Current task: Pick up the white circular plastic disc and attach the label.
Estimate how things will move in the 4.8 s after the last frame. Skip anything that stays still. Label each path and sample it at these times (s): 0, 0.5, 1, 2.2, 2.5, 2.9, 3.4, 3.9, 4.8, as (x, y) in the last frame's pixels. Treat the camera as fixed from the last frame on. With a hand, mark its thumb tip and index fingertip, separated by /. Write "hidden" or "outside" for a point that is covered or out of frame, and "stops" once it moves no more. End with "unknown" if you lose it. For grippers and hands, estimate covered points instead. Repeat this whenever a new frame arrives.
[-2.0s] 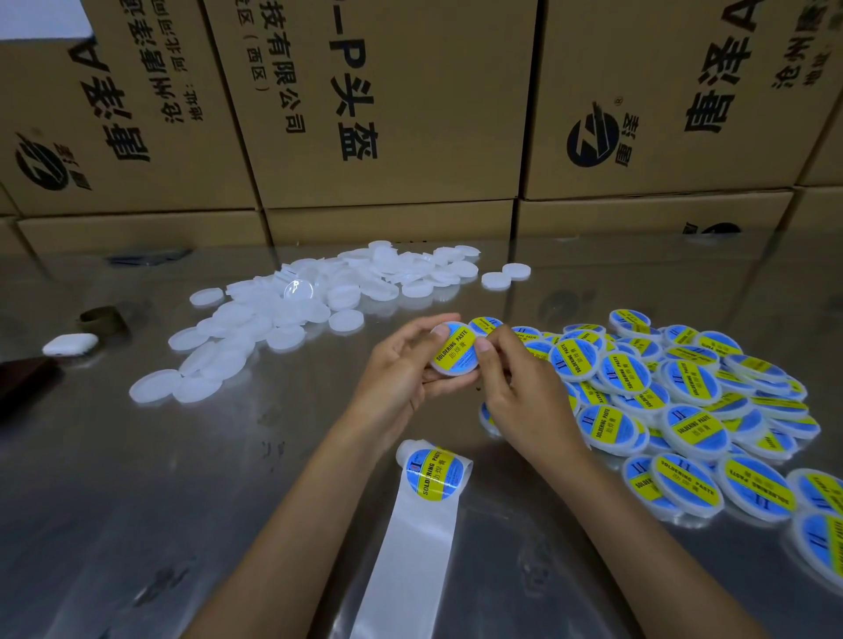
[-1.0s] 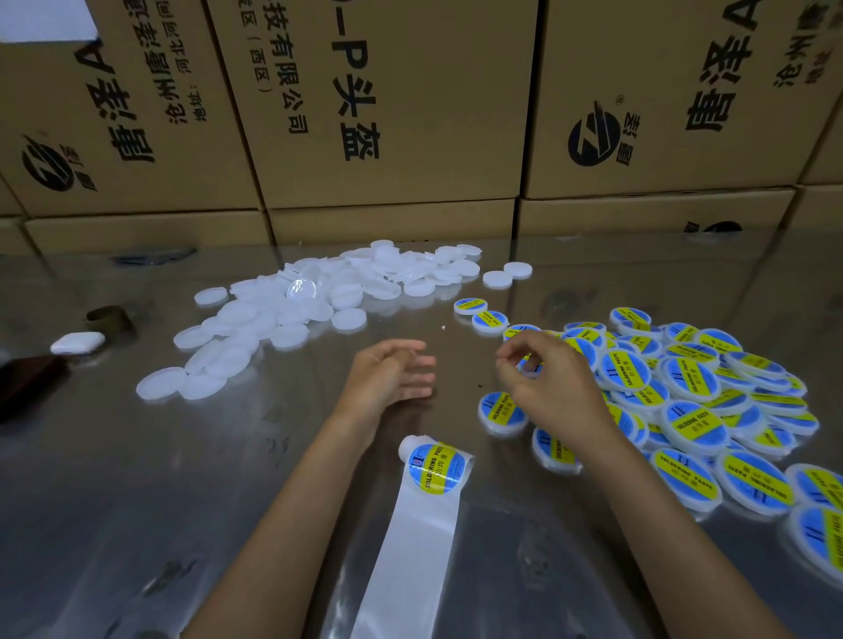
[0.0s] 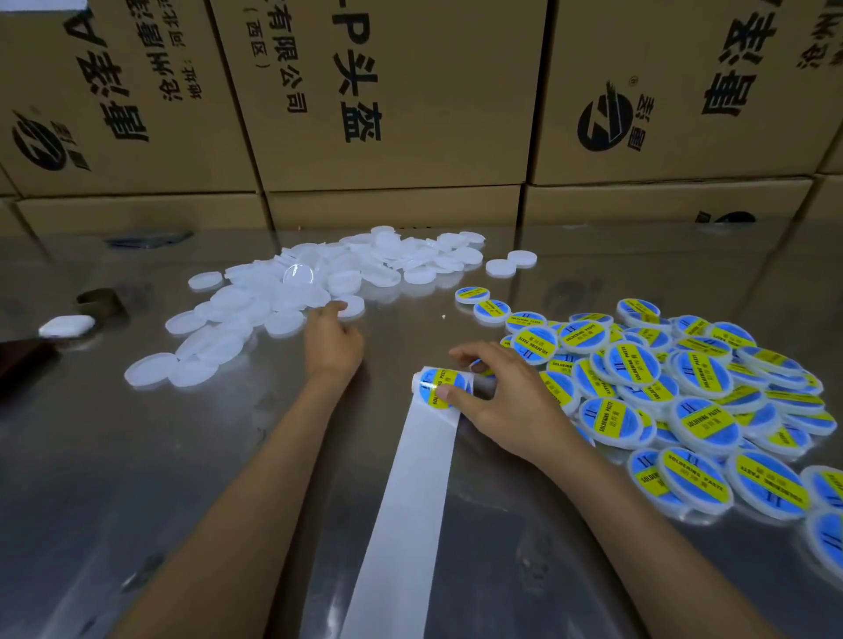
white plastic disc: (348, 307) (358, 306) (349, 314) (425, 332) (450, 325) (483, 334) (484, 335) (488, 342) (479, 340)
white label backing strip: (411, 501) (426, 496) (427, 514) (424, 525) stops
round blue and yellow label: (443, 389) (443, 414) (448, 417) (480, 348) (487, 335) (485, 336) (482, 336) (485, 342) (477, 340)
left hand: (344, 330)/(342, 307) (363, 304)/(347, 307) (334, 303)/(339, 308) (404, 321)/(415, 329) (425, 325)/(439, 320) (450, 331)/(467, 322) (452, 331)/(472, 324) (456, 336)/(478, 331) (446, 335)/(466, 332)
right hand: (441, 386)/(448, 356) (455, 363)/(456, 354) (445, 418)/(443, 389) (472, 353)/(494, 344) (476, 342)/(504, 329) (473, 341)/(500, 327) (470, 340)/(499, 319) (496, 320)/(514, 347) (473, 334)/(504, 345)

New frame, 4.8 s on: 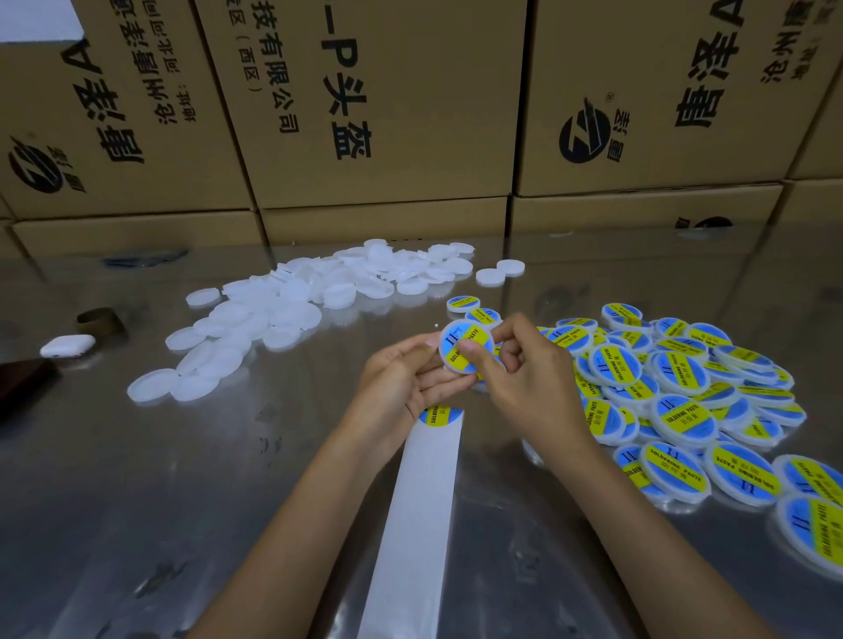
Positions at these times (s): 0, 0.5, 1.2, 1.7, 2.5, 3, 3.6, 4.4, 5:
white plastic disc: (466, 347) (465, 342) (470, 375) stops
white plastic disc: (303, 316) (303, 316) (303, 316) (303, 316) (301, 341) (362, 345) (410, 353) (435, 344) (453, 353)
round blue and yellow label: (466, 347) (465, 342) (472, 375) stops
round blue and yellow label: (440, 415) (440, 415) (440, 415) (440, 415) (429, 422) (443, 401) (434, 388) (462, 343) (460, 353)
left hand: (437, 343)/(456, 340) (436, 332)/(456, 333) (399, 333)/(415, 320) (293, 342)/(283, 334) (319, 347)/(294, 319) (375, 345)/(372, 332) (420, 344)/(424, 337) (428, 350)/(452, 329) (442, 360)/(464, 335)
right hand: (463, 341)/(493, 351) (477, 341)/(487, 344) (521, 348)/(512, 343) (461, 368)/(453, 374) (426, 426)/(421, 406) (441, 398)/(436, 382) (438, 387)/(451, 379) (458, 348)/(479, 339) (451, 354)/(478, 346)

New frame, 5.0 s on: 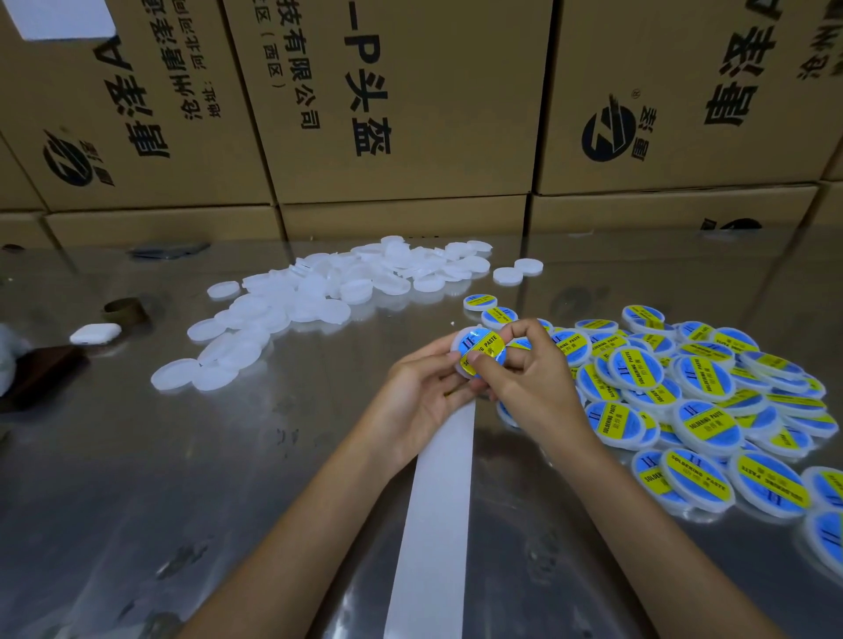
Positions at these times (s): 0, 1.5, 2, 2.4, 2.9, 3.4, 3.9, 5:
white plastic disc: (474, 350) (461, 357) (479, 364) (464, 371) (535, 343) (569, 381) stops
white plastic disc: (333, 311) (333, 311) (333, 311) (333, 311) (333, 311) (333, 311) (329, 314) (399, 330)
white label backing strip: (435, 516) (435, 516) (435, 516) (435, 516) (435, 516) (435, 516) (387, 474) (404, 489)
round blue and yellow label: (479, 352) (460, 357) (479, 364) (464, 371) (535, 343) (569, 381) stops
left hand: (460, 358)/(482, 333) (461, 347)/(458, 333) (477, 370)/(485, 337) (467, 357)/(448, 356) (436, 340)/(448, 334) (378, 319)/(393, 309) (322, 313)/(309, 310) (406, 337)/(406, 326)
right hand: (469, 353)/(496, 345) (448, 365)/(492, 381) (492, 338)/(522, 388) (466, 354)/(475, 366) (518, 360)/(550, 324) (452, 377)/(424, 369) (410, 399)/(383, 400) (439, 366)/(419, 364)

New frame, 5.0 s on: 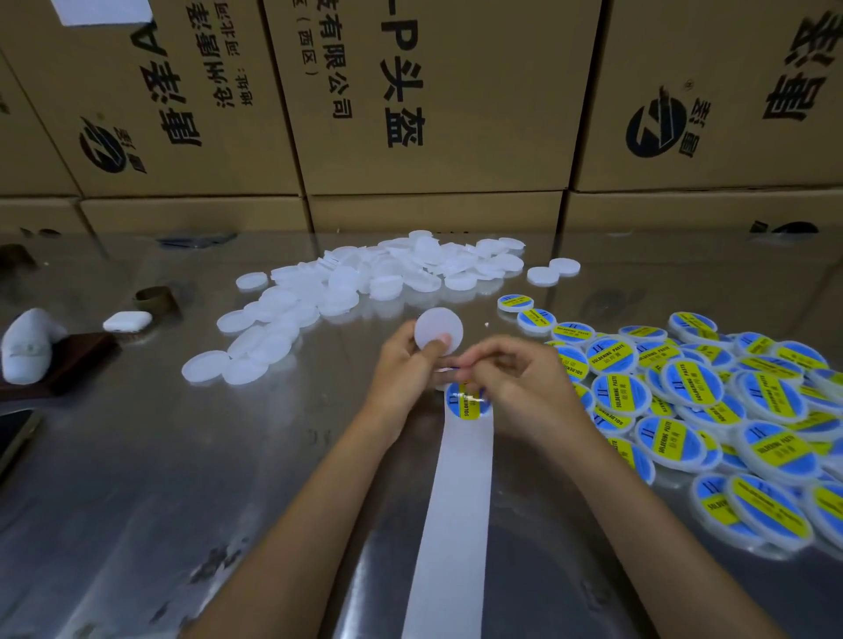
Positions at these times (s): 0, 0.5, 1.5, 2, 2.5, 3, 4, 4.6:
white plastic disc: (439, 331) (432, 324) (442, 332) (485, 351) (485, 349) (490, 355) (466, 358) (474, 353)
round blue and yellow label: (468, 401) (468, 387) (498, 346) (493, 349) (486, 349) (490, 355) (466, 358) (474, 353)
left hand: (443, 339)/(443, 326) (439, 331)/(435, 320) (439, 340)/(448, 302) (473, 339)/(490, 316) (471, 339)/(489, 319) (482, 349)/(501, 326) (493, 361)/(479, 333) (462, 336)/(488, 322)
right hand: (479, 372)/(460, 369) (477, 381)/(480, 369) (496, 348)/(506, 332) (484, 353)/(496, 332) (477, 354)/(506, 307) (501, 336)/(523, 355) (501, 336)/(492, 348) (453, 373)/(487, 339)

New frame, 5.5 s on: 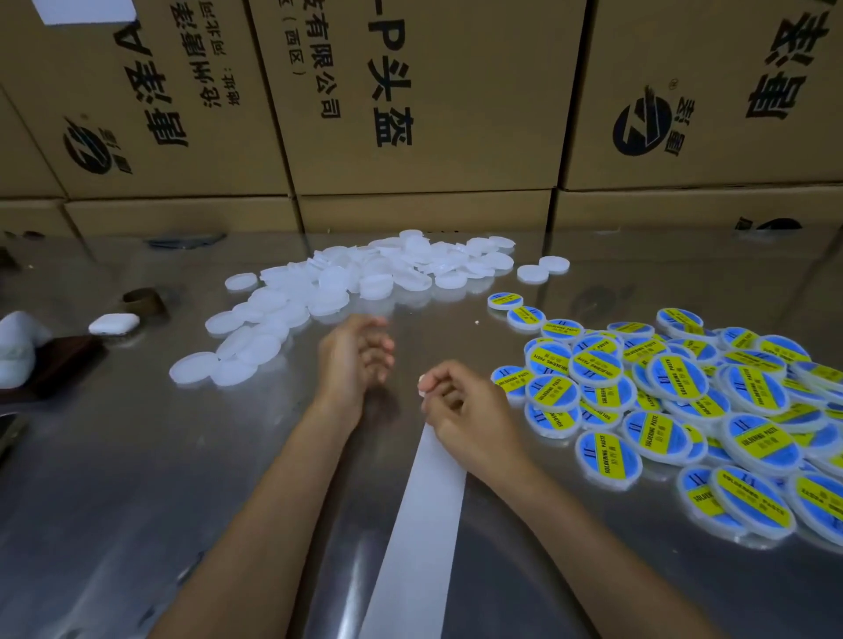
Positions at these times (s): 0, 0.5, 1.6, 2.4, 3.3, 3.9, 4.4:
white plastic disc: (328, 302) (328, 302) (420, 320) (424, 325) (467, 346) stops
white label backing strip: (423, 514) (431, 463) (429, 497) (436, 493) (443, 490) stops
round blue and yellow label: hidden hidden (448, 382) (450, 362) (479, 343) (471, 344) (471, 344)
left hand: (370, 327)/(386, 327) (334, 305)/(321, 292) (414, 321)/(418, 313) (418, 327)/(428, 321) (451, 339)/(470, 314) stops
right hand: (440, 401)/(421, 394) (434, 372)/(427, 381) (454, 370)/(448, 360) (460, 356)/(461, 352) (468, 346)/(487, 330) (462, 349)/(491, 314) (481, 335)/(507, 356)

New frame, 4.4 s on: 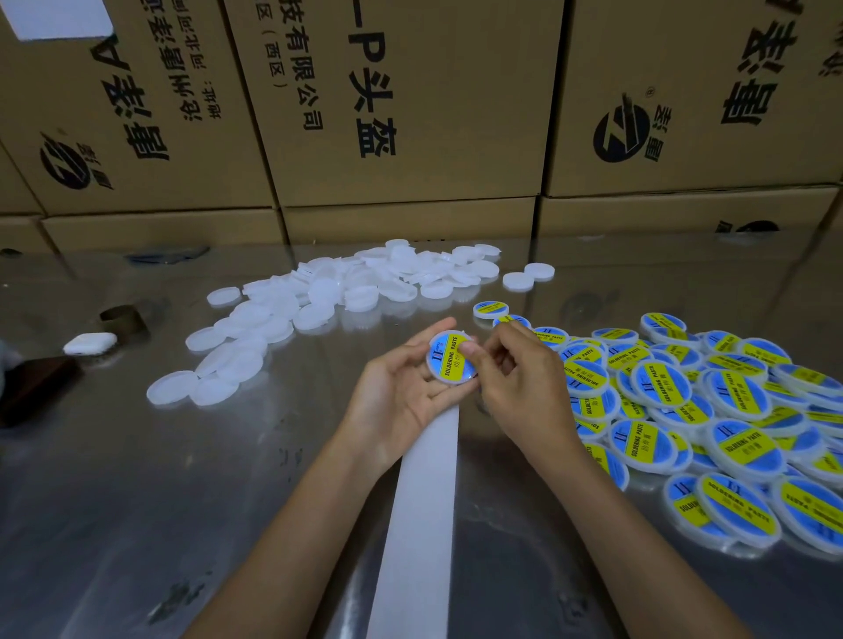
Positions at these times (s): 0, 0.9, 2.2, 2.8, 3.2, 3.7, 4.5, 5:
white plastic disc: (453, 357) (465, 358) (474, 336) (556, 378) stops
white plastic disc: (314, 316) (314, 316) (314, 316) (314, 316) (314, 316) (320, 310) (376, 325) (417, 333)
white label backing strip: (419, 516) (419, 516) (419, 516) (419, 516) (375, 525) (400, 458) (388, 540) (389, 534)
round blue and yellow label: (453, 357) (464, 358) (474, 336) (556, 378) stops
left hand: (436, 349)/(455, 327) (437, 347)/(472, 327) (426, 336)/(437, 315) (408, 341)/(425, 325) (325, 341)/(332, 324) (314, 318)/(317, 322) (373, 330)/(367, 324) (410, 343)/(409, 332)
right hand: (466, 345)/(492, 367) (444, 350)/(495, 371) (463, 357)/(489, 330) (496, 362)/(498, 329) (432, 406)/(421, 397) (431, 392)/(426, 389) (434, 397)/(430, 380) (443, 398)/(440, 380)

